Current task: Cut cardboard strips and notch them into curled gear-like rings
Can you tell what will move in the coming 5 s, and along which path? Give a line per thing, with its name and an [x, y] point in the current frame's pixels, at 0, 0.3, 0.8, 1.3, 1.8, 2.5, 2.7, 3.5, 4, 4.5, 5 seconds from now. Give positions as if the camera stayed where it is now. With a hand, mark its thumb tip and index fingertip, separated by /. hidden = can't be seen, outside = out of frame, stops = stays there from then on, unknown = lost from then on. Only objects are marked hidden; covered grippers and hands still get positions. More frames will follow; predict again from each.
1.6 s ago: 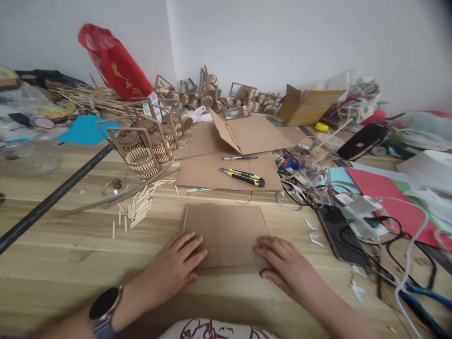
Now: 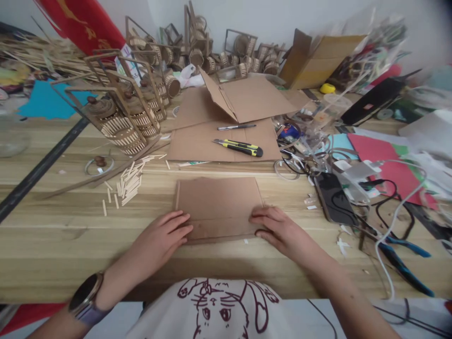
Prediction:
clear plastic ruler: [222, 228] [224, 218] [225, 212] stops
left hand: [182, 235]/[193, 229] [178, 228]/[192, 222] [176, 225]/[190, 217] [174, 226]/[189, 219] [173, 226]/[189, 220] [178, 226]/[190, 220] [178, 226]/[189, 220] [178, 226]/[190, 221] [178, 226]/[190, 221] [180, 217]/[189, 227] [217, 213]/[254, 216]
right hand: [258, 230]/[249, 224] [260, 223]/[249, 216] [265, 218]/[253, 210] [273, 214]/[261, 206] [278, 216]/[262, 207] [274, 217]/[262, 209] [273, 217]/[262, 209] [274, 215]/[262, 209] [274, 215]/[261, 207] [275, 215]/[258, 208] [277, 216]/[257, 210]

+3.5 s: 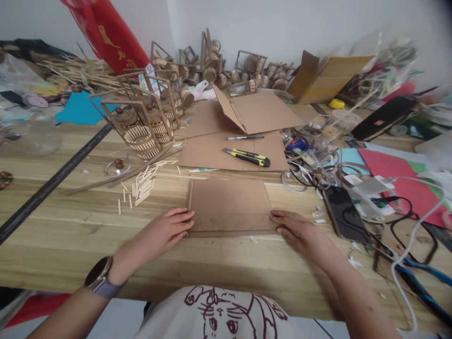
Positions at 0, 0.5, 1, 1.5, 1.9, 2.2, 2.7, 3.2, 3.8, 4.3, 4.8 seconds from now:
black and clear pen: [245, 137] [245, 137] [245, 137] [245, 137] [245, 137] [258, 139] [280, 141] [330, 262] [293, 241] [294, 242] [322, 258]
left hand: [185, 230]/[197, 226] [185, 229]/[196, 225] [188, 221]/[196, 232] [223, 220]/[260, 225] [224, 221]/[263, 225] [251, 233]/[242, 230] [226, 222]/[261, 225] [226, 220]/[267, 225] [231, 219]/[266, 226] [228, 220]/[265, 227] [223, 221]/[265, 226]
right hand: [280, 226]/[268, 220] [280, 225]/[267, 217] [281, 226]/[264, 218] [284, 227]/[263, 219] [273, 182]/[268, 184] unknown

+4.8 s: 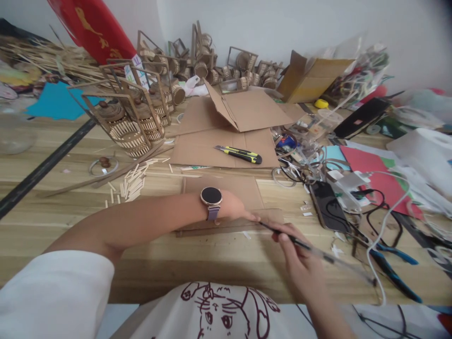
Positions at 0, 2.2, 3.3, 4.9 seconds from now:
black and clear pen: [311, 249] [236, 243] [281, 252] [204, 246]
left hand: [217, 218]/[257, 221] [242, 218]/[258, 221] [218, 217]/[257, 220] [225, 226]/[204, 229]
right hand: [278, 233]/[268, 227] [214, 236]/[210, 236] [277, 239]/[262, 222] [187, 237]/[181, 237]

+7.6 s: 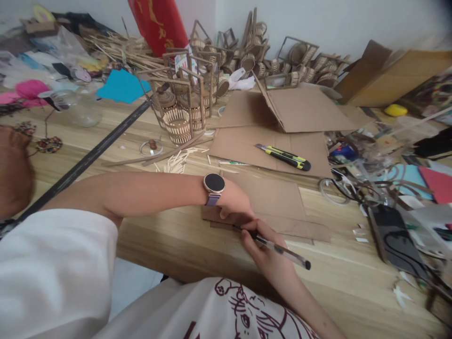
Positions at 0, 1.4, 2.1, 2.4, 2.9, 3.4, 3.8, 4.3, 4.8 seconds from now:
clear plastic ruler: [263, 222] [258, 221] stops
black and clear pen: [273, 247] [354, 259] [335, 257] [335, 258] [335, 259] [382, 272] [341, 265] [401, 274] [353, 258]
left hand: [224, 214]/[252, 224] [220, 208]/[259, 225] [220, 209]/[259, 225] [220, 210]/[259, 225] [247, 212]/[260, 228] [257, 212]/[265, 224] [256, 211]/[258, 224] [255, 213]/[263, 232] [258, 214]/[265, 229]
right hand: [245, 231]/[243, 236] [321, 241]/[318, 249] [313, 236]/[304, 239] [312, 235]/[304, 239] [312, 236]/[303, 239] [334, 243]/[320, 231] [306, 242]/[302, 248] [354, 249]/[350, 255] [319, 240]/[316, 248]

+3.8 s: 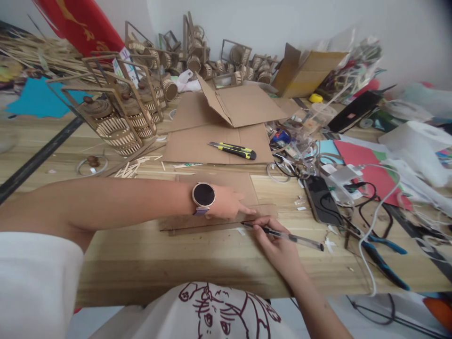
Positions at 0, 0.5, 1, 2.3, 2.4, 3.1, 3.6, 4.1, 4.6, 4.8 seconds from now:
clear plastic ruler: [217, 217] [216, 217] [216, 216] [213, 184] stops
black and clear pen: [284, 235] [322, 229] [291, 226] [249, 188] [234, 182] [219, 166] stops
yellow and black utility knife: [235, 150] [235, 150] [235, 150] [235, 150] [235, 150] [232, 147] [239, 186] [247, 204] [269, 199] [260, 213]
left hand: [214, 207]/[218, 219] [212, 209]/[222, 225] [216, 210]/[222, 223] [192, 266]/[194, 263] [193, 265]/[194, 266] [163, 267]/[169, 266] [164, 263]/[163, 264] [191, 235]/[195, 219] [191, 221]/[196, 207] [206, 232]/[212, 200]
right hand: [255, 224]/[254, 230] [291, 219]/[291, 224] [266, 219]/[265, 226] [258, 182]/[254, 177] [249, 182]/[248, 177] [230, 153]/[233, 148] [229, 176]/[234, 185] [242, 199]/[238, 197] [260, 196]/[258, 188] [245, 207]/[250, 211]

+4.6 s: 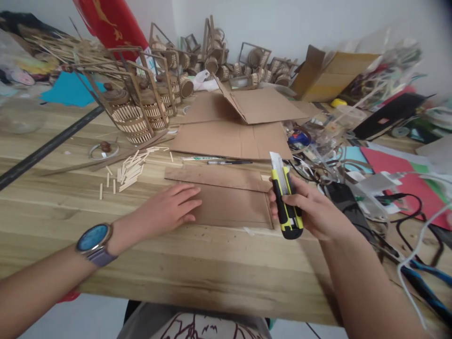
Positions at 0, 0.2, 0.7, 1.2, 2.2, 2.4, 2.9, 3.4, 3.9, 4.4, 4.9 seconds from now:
yellow and black utility knife: [285, 198] [274, 213] [251, 219] [250, 220] [243, 220] [243, 220] [244, 220] [246, 219] [248, 220] stops
left hand: [194, 216]/[200, 202] [209, 228]/[219, 196] [213, 237]/[227, 200] [214, 236]/[226, 200] stops
right hand: [275, 193]/[272, 186] [256, 204]/[261, 210] [238, 221]/[243, 223] [238, 222]/[244, 223] [248, 215]/[239, 219] [249, 216]/[240, 219] [250, 217]/[239, 218] [246, 216]/[242, 219] [250, 217]/[245, 221] [256, 219]/[250, 221] [250, 218]/[247, 220]

